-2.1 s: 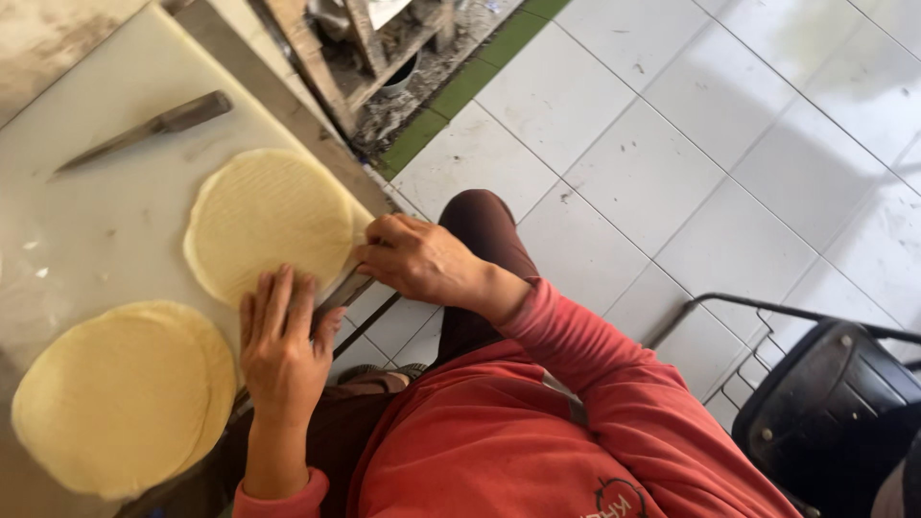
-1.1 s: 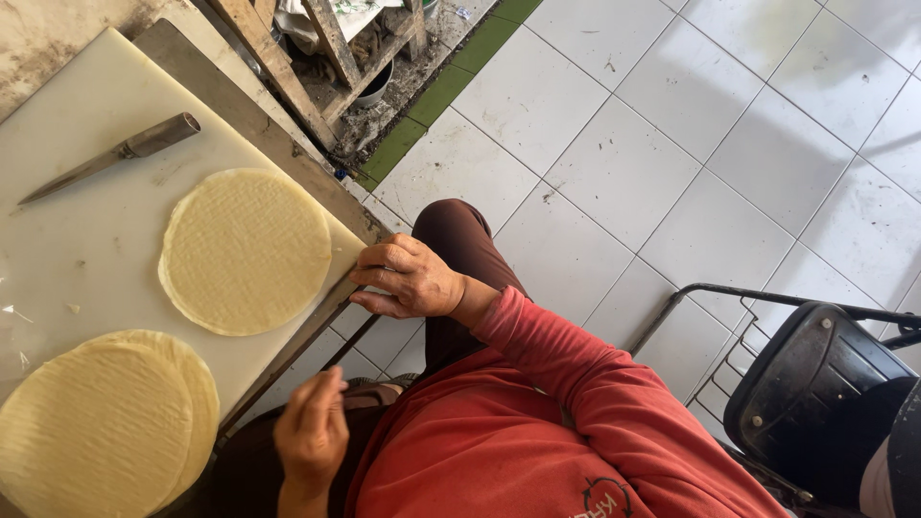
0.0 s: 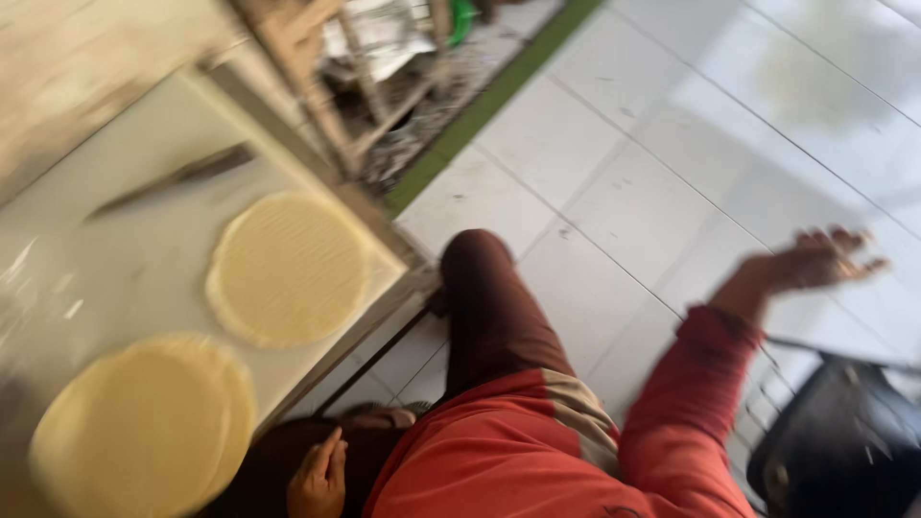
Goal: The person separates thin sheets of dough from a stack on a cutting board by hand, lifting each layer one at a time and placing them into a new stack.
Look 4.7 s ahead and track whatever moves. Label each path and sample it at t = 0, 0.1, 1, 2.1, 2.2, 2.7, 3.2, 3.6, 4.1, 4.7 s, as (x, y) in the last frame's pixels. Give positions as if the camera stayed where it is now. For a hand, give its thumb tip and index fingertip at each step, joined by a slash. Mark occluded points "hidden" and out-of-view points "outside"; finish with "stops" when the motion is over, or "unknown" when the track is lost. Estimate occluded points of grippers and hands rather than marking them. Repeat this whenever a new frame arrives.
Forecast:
thin round dough sheet: hidden hidden hidden (136, 373) (136, 369) (130, 366) (132, 394) (123, 377) (131, 391) (122, 419)
thin round dough sheet: hidden hidden hidden hidden hidden hidden hidden hidden (121, 400) (118, 425)
left hand: (342, 443)/(338, 427) (333, 448)/(328, 434) (124, 445)/(126, 441) (135, 434)/(131, 416) (139, 432)/(135, 415) (136, 434)/(128, 414) (111, 459)/(113, 426) (101, 441)/(99, 424) (77, 443)/(64, 429) (97, 415)/(90, 418)
right hand: (868, 247)/(894, 248) (841, 227)/(864, 223) (225, 432)/(198, 419) (137, 446)/(138, 439) (140, 443)/(144, 436) (131, 446)/(145, 427) (141, 417)/(160, 404) (131, 428)/(122, 406) (149, 400)/(146, 388) (94, 397)/(97, 383)

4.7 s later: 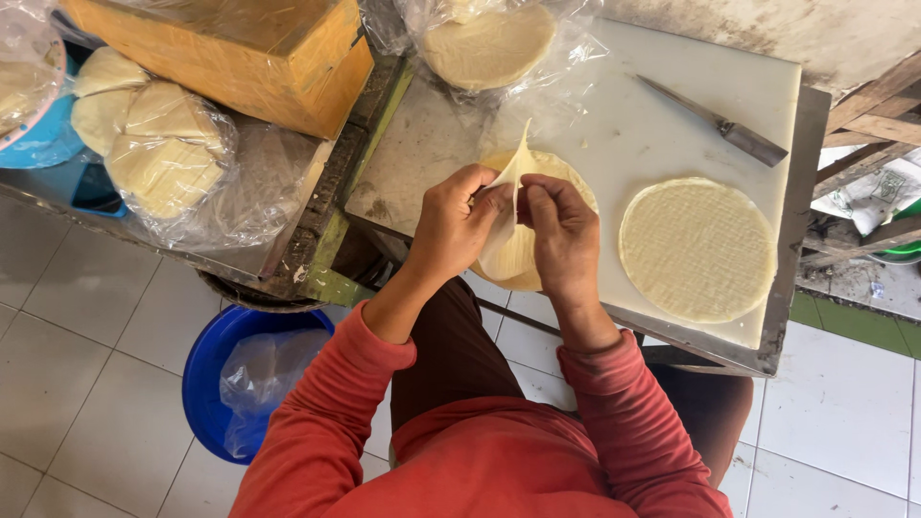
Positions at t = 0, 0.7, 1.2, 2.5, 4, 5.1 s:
thin round dough sheet: (509, 209) (551, 199) (602, 215) (693, 236) (684, 249) (684, 249)
thin round dough sheet: (504, 209) (528, 207) (526, 198) (480, 197) (485, 199) (563, 238)
left hand: (505, 190)/(500, 187) (529, 214)/(531, 196) (493, 172)/(509, 164) (458, 162)/(476, 144) (465, 159)/(483, 144) (545, 222)/(553, 231)
right hand: (535, 186)/(523, 176) (562, 194)/(550, 199) (661, 181)/(637, 176) (630, 250)/(638, 239) (757, 233)/(779, 222) (575, 272)/(576, 252)

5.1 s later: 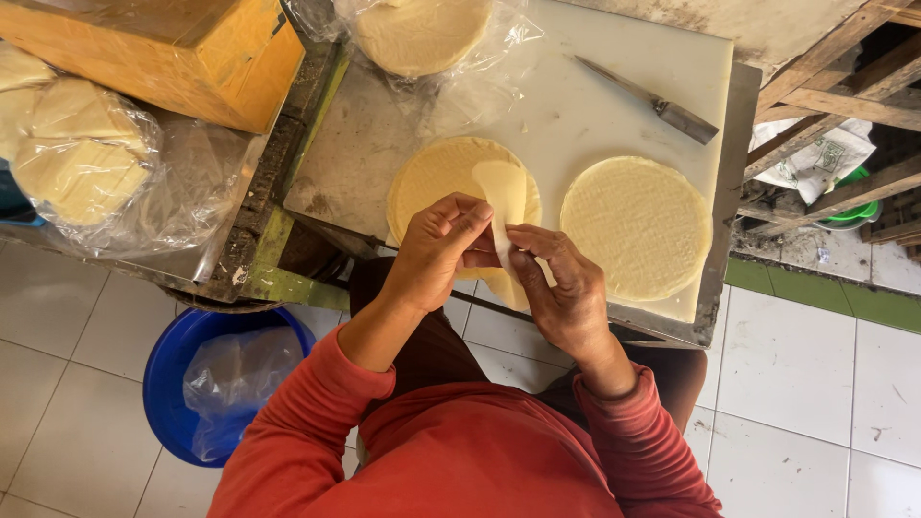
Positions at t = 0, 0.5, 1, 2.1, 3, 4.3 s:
thin round dough sheet: (502, 223) (494, 226) (493, 247) (498, 286) (647, 316) (658, 353)
left hand: (482, 208)/(493, 216) (476, 226)/(491, 225) (488, 255)/(485, 255) (485, 234)/(484, 227) (632, 266)/(628, 258) (644, 371)/(675, 327)
right hand: (516, 256)/(514, 236) (510, 275)/(507, 259) (528, 273)/(532, 247) (550, 266)/(545, 251) (694, 326)/(661, 307) (665, 376)/(669, 328)

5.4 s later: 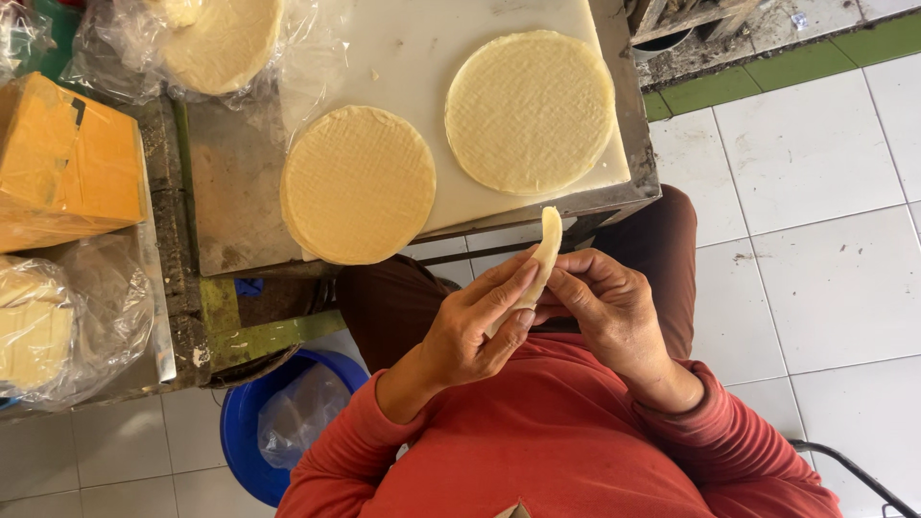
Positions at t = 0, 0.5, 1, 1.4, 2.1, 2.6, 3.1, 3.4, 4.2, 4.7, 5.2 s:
thin round dough sheet: hidden hidden hidden (493, 269) (491, 269) (486, 275) (486, 229) (517, 196) (479, 118) (514, 121) (518, 125)
thin round dough sheet: (535, 270) (518, 279) (484, 284) (482, 268) (468, 282) (455, 281) (408, 261) (391, 265) (266, 310) (253, 313) (259, 308)
left hand: (528, 308)/(536, 262) (537, 316)/(517, 270) (475, 286)/(477, 286) (470, 288)/(475, 279) (426, 259)/(443, 251) (415, 280)/(436, 253) (371, 265)/(389, 244) (316, 270)/(332, 247) (204, 314)/(214, 279) (191, 307)/(197, 283) (197, 300)/(205, 274)
right hand: (562, 276)/(543, 270) (532, 283)/(526, 278) (491, 294)/(496, 286) (526, 274)/(509, 261) (509, 275)/(513, 265) (482, 270)/(475, 238) (499, 205)/(503, 206) (562, 161)/(563, 172) (533, 37)/(532, 45) (562, 91)/(556, 66) (566, 99)/(586, 47)

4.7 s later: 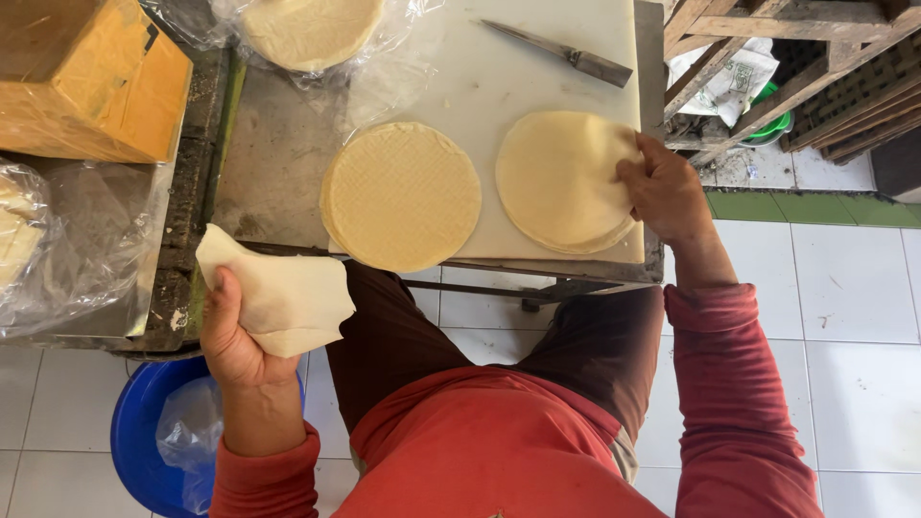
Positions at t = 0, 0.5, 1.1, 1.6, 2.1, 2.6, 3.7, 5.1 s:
thin round dough sheet: (281, 296) (288, 293) (399, 251) (554, 283) (576, 281) (498, 273) (572, 191) (558, 179)
left hand: (222, 275)/(231, 251) (231, 269)/(243, 244) (413, 249)/(422, 235) (489, 247)/(506, 245) (498, 250)/(504, 243) (479, 246)/(528, 217) (514, 164)/(505, 139) (428, 197)/(419, 174)
right hand: (620, 166)/(617, 143) (623, 174)/(647, 136) (629, 233)/(563, 201) (629, 271)/(554, 241) (615, 271)/(596, 250) (489, 350)/(466, 304) (617, 171)/(632, 128) (587, 188)/(599, 151)

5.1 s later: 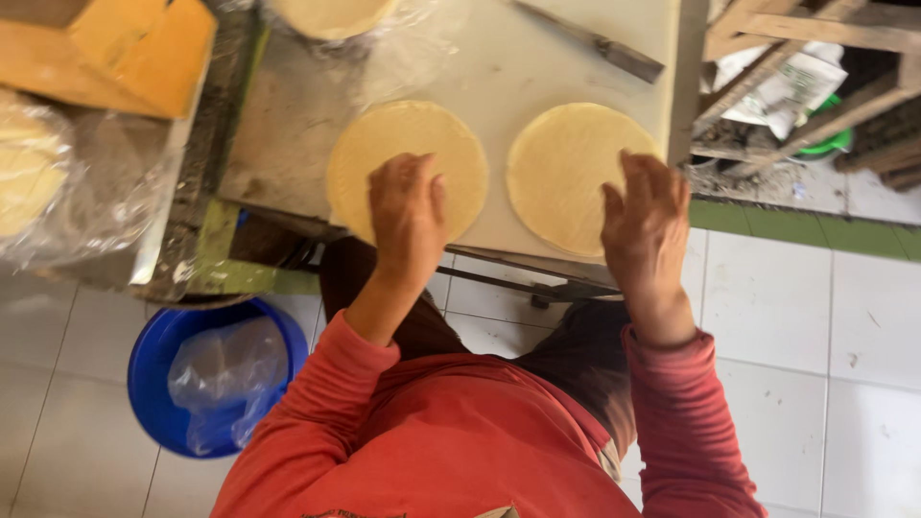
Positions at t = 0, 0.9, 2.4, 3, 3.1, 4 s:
thin layered dough sheets: (407, 171) (379, 184) (385, 189) (383, 185) (385, 185) (381, 192)
left hand: (440, 180)/(432, 155) (347, 244)/(349, 235) (374, 258)/(370, 245) (369, 229)/(365, 225) (374, 229)/(366, 226) (356, 188)/(346, 171)
right hand: (607, 189)/(626, 151) (386, 259)/(380, 244) (371, 250)/(370, 244) (355, 246)/(364, 213) (360, 235)/(369, 204) (380, 177)/(397, 163)

